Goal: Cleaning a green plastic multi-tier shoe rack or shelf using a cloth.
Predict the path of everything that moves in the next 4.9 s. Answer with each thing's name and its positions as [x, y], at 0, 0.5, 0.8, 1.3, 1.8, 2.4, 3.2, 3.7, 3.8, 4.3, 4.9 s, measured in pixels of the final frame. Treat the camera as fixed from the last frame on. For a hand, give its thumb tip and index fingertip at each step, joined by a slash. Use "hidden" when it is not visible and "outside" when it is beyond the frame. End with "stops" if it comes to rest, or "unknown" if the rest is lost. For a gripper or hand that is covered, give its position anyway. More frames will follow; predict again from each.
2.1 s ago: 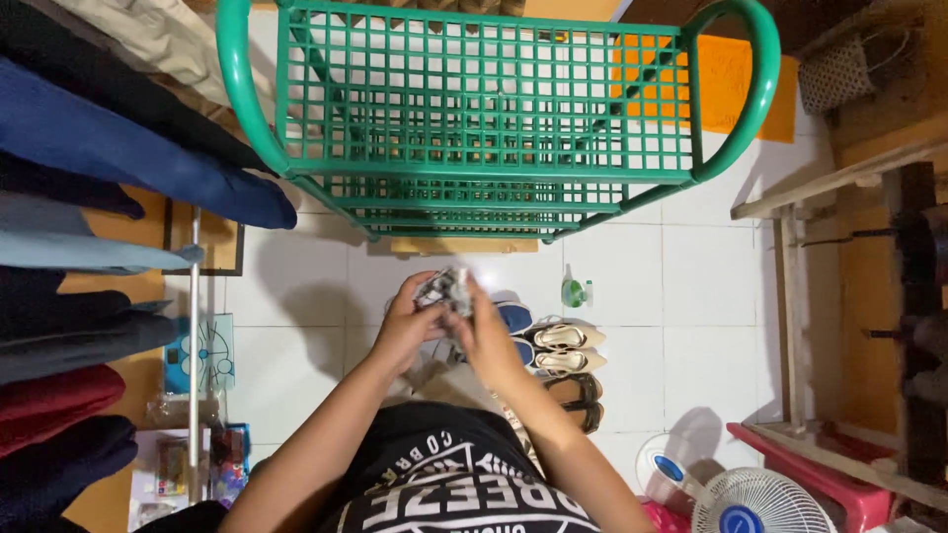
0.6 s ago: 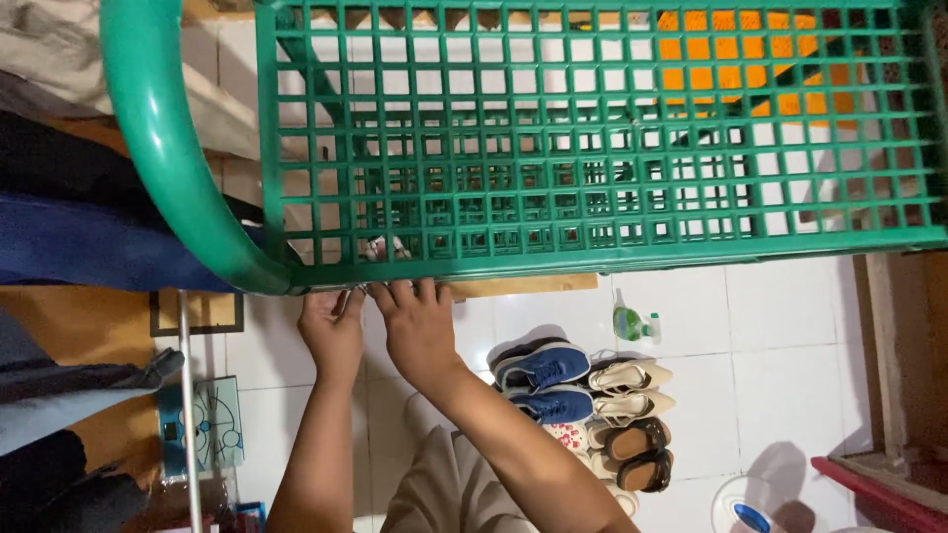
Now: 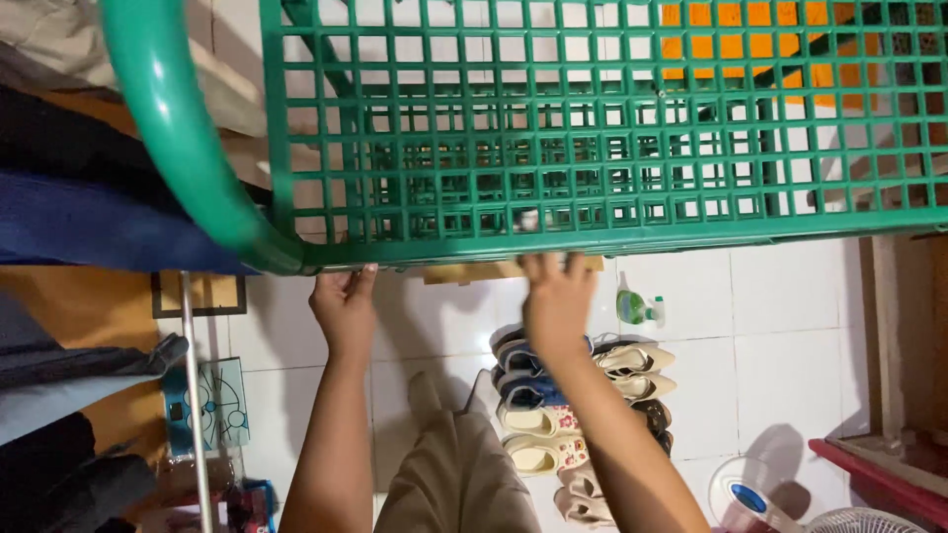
grey and white patterned cloth: [533, 224] [486, 217] [397, 221] [607, 222] [377, 210] [632, 183] [497, 161] [673, 159] [574, 136] [489, 115] [763, 125]
left hand: [373, 265]/[356, 248] [375, 264]/[365, 254] [375, 266]/[365, 258] [372, 266]/[368, 253] [372, 269]/[367, 254] [373, 272]/[342, 251] [460, 271]/[432, 227] [458, 269]/[448, 239] [458, 270]/[442, 236] [446, 277]/[433, 241] [448, 271]/[433, 233]
right hand: [541, 284]/[527, 254] [510, 263]/[506, 242] [411, 258]/[391, 215] [601, 265]/[590, 226] [417, 252]/[391, 219] [603, 227]/[608, 200] [499, 179]/[507, 146] [719, 175]/[683, 165] [703, 173]/[665, 160] [604, 131]/[563, 111] [801, 163]/[777, 131]

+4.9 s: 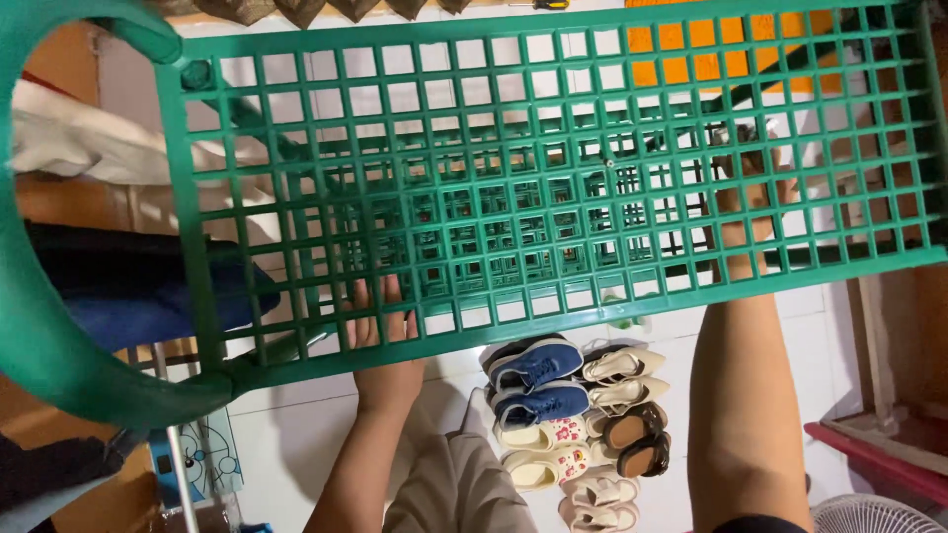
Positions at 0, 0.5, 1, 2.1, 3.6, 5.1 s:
grey and white patterned cloth: [736, 138] [759, 125] [586, 119] [628, 245] [684, 243] [682, 181]
left hand: [413, 315]/[393, 277] [493, 279]/[468, 232] [488, 285]/[468, 240] [472, 286]/[461, 241] [475, 288]/[459, 248] [467, 295]/[451, 245]
right hand: [776, 178]/[751, 144] [775, 169]/[758, 124] [572, 147]/[574, 121] [630, 297]/[627, 259] [675, 299]/[672, 267] [674, 203]/[667, 180]

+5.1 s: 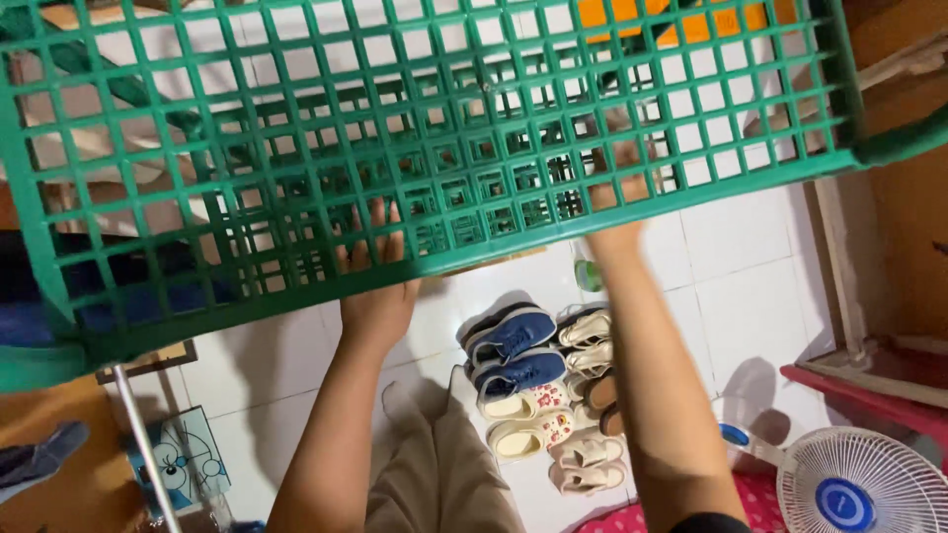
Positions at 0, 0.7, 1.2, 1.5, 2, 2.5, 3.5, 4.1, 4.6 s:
grey and white patterned cloth: [610, 121] [473, 130] [534, 78] [524, 89] [516, 110] [386, 161] [504, 205] [378, 321] [404, 347]
left hand: [415, 260]/[392, 210] [420, 261]/[396, 211] [423, 259]/[391, 208] [396, 305]/[363, 264] [366, 354]/[321, 323] [269, 307]/[254, 291] [258, 301]/[249, 282] [257, 305]/[246, 284] [289, 360]/[239, 337]
right hand: [603, 145]/[596, 123] [480, 189]/[482, 155] [549, 92]/[529, 76] [523, 117]/[530, 106] [509, 117]/[508, 94] [364, 205]/[367, 172] [502, 254]/[499, 208] [410, 373]/[371, 338] [433, 381]/[396, 353]

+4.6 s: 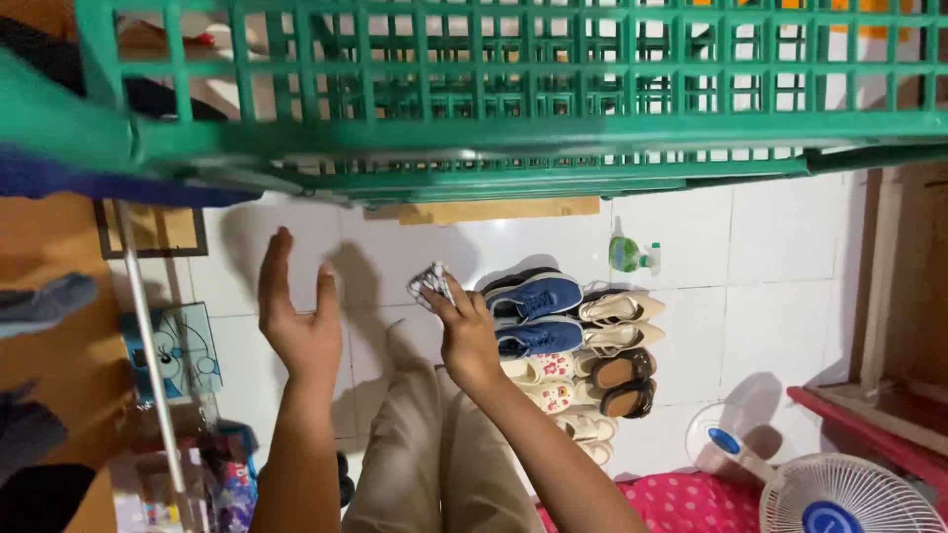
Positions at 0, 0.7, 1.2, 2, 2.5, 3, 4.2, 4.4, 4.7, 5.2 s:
grey and white patterned cloth: [431, 284] [530, 348] [513, 338] [371, 220] [574, 202] [722, 151] [636, 75] [722, 106] [676, 125] [386, 184]
left hand: [323, 268]/[280, 232] [434, 382]/[404, 326] [413, 343]/[403, 304] [355, 225]/[339, 210] [363, 238]/[341, 212] [358, 238]/[340, 215] [340, 230]/[321, 219] [340, 230]/[320, 215] [341, 230]/[321, 218] [347, 221]/[325, 199]
right hand: [453, 323]/[423, 287] [533, 386]/[523, 352] [518, 373]/[507, 340] [380, 249]/[360, 221] [586, 237]/[572, 208] [702, 162]/[710, 159] [611, 88]/[613, 67] [697, 110]/[700, 106] [668, 108]/[666, 112] [383, 222]/[377, 209]

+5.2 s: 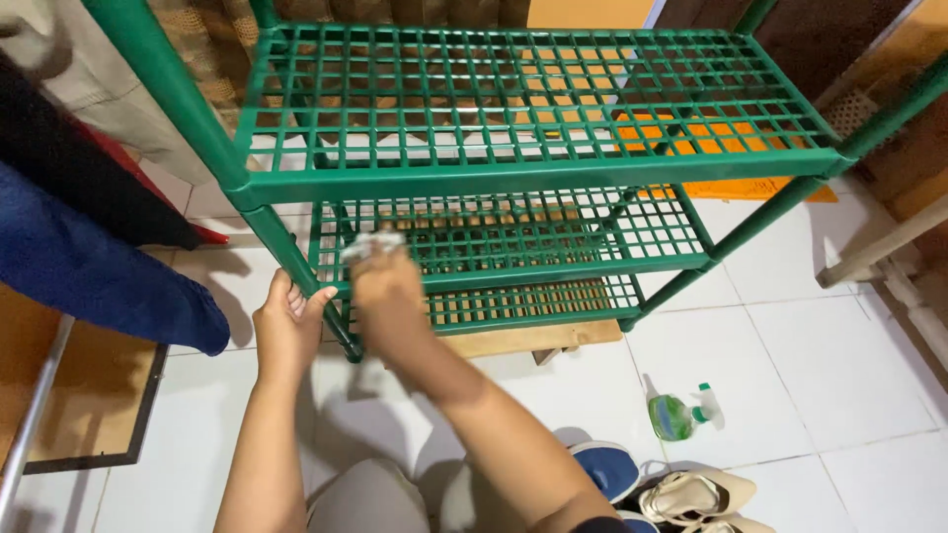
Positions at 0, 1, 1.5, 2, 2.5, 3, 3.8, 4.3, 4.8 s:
grey and white patterned cloth: [373, 249] [678, 234] [466, 254] [542, 256] [722, 219] [712, 223] [606, 292] hidden hidden
left hand: [332, 291]/[311, 270] [329, 292]/[305, 258] [326, 293]/[300, 256] [321, 295]/[296, 260] [319, 296]/[294, 262] [322, 295]/[296, 262] [323, 295]/[293, 262] [320, 298]/[289, 263] [329, 294]/[303, 262]
right hand: [370, 290]/[364, 278] [666, 256]/[666, 241] [457, 285]/[450, 255] [553, 297]/[536, 259] [718, 243]/[718, 210] [729, 234]/[727, 208] [621, 324]/[616, 293] [529, 296]/[534, 294] [402, 272]/[402, 263]

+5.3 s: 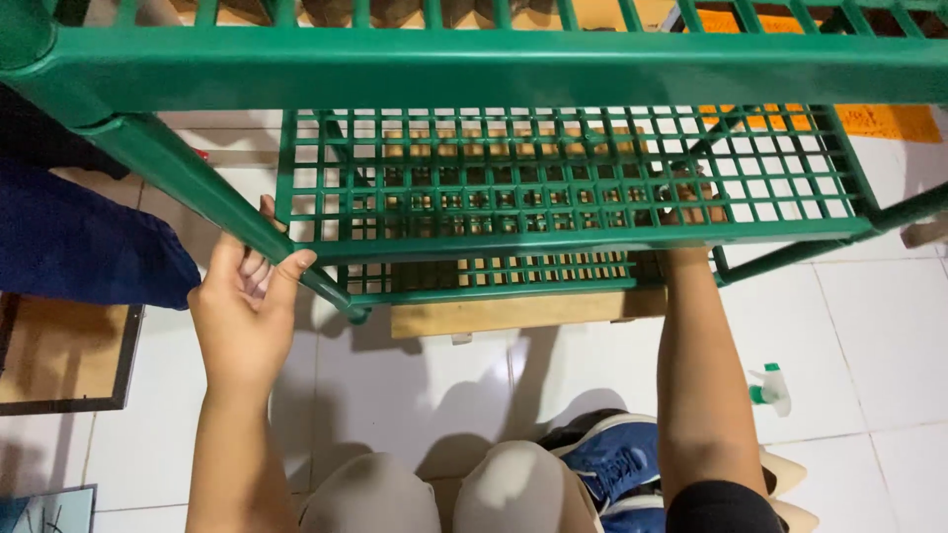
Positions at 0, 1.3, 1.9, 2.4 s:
grey and white patterned cloth: hidden [697, 254] [391, 268] [515, 262]
right hand: [666, 192]/[674, 171] [679, 269]/[682, 245] [387, 323]/[377, 280] [520, 302]/[506, 268]

